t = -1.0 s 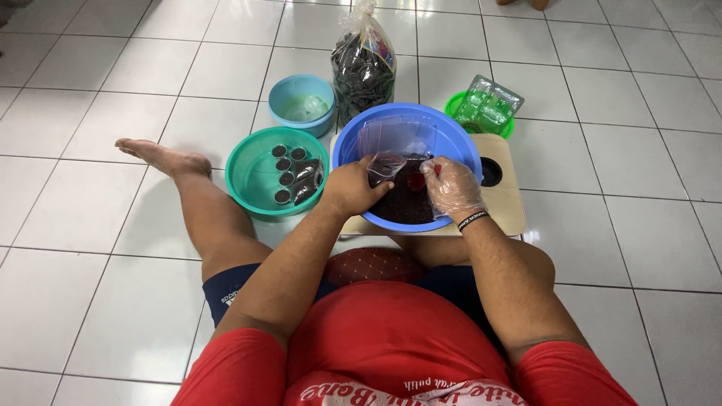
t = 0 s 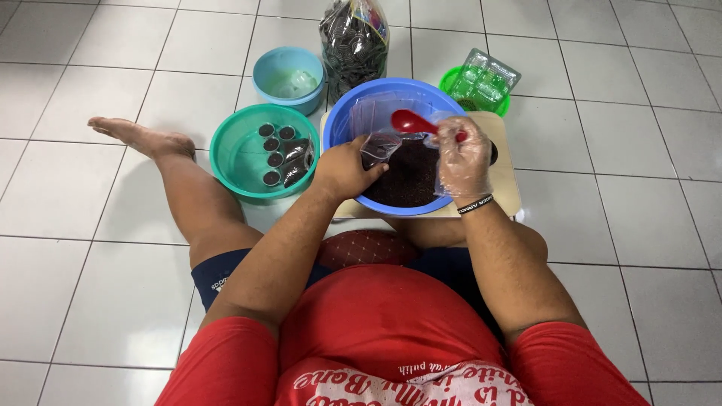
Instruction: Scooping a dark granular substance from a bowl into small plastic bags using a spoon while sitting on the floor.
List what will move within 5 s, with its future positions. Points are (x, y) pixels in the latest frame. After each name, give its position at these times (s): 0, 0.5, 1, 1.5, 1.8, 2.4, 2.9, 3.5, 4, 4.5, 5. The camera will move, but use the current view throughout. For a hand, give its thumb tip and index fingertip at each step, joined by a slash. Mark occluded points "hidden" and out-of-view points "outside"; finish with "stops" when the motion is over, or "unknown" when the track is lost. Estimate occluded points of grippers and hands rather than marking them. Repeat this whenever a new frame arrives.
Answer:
red plastic spoon: (429, 127) (415, 168) (429, 129) (411, 173) (434, 140) (412, 176) (433, 133) (408, 179) (424, 133) (407, 179) (423, 134)
right hand: (440, 123)/(435, 126) (416, 157)/(417, 163) (438, 122)/(436, 129) (411, 164)/(412, 170) (452, 125)/(446, 133) (406, 169)/(409, 167) (448, 126)/(444, 129) (400, 167)/(402, 169) (441, 132)/(435, 132) (402, 170)/(405, 172) (440, 129)/(434, 138)

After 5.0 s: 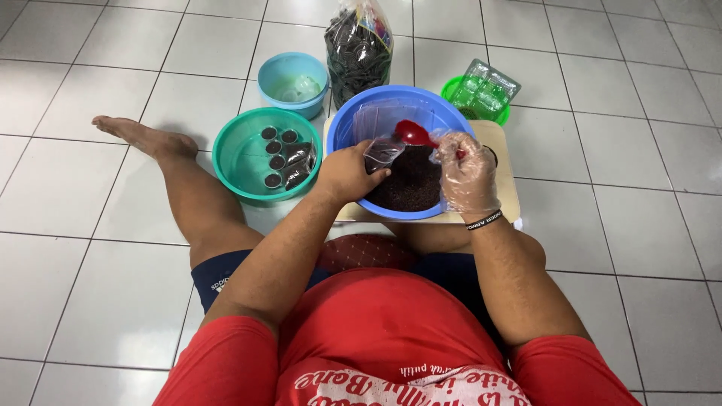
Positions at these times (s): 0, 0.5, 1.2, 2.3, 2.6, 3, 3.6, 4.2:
red plastic spoon: (426, 140) (407, 187) (431, 147) (418, 166) (407, 189) (428, 147) (403, 193) (431, 144)
right hand: (443, 136)/(437, 144) (405, 178)/(407, 179) (440, 150)/(431, 151) (426, 170)/(423, 169) (409, 182)/(407, 187) (440, 144)/(436, 155) (402, 188)/(403, 191) (450, 142)/(440, 153)

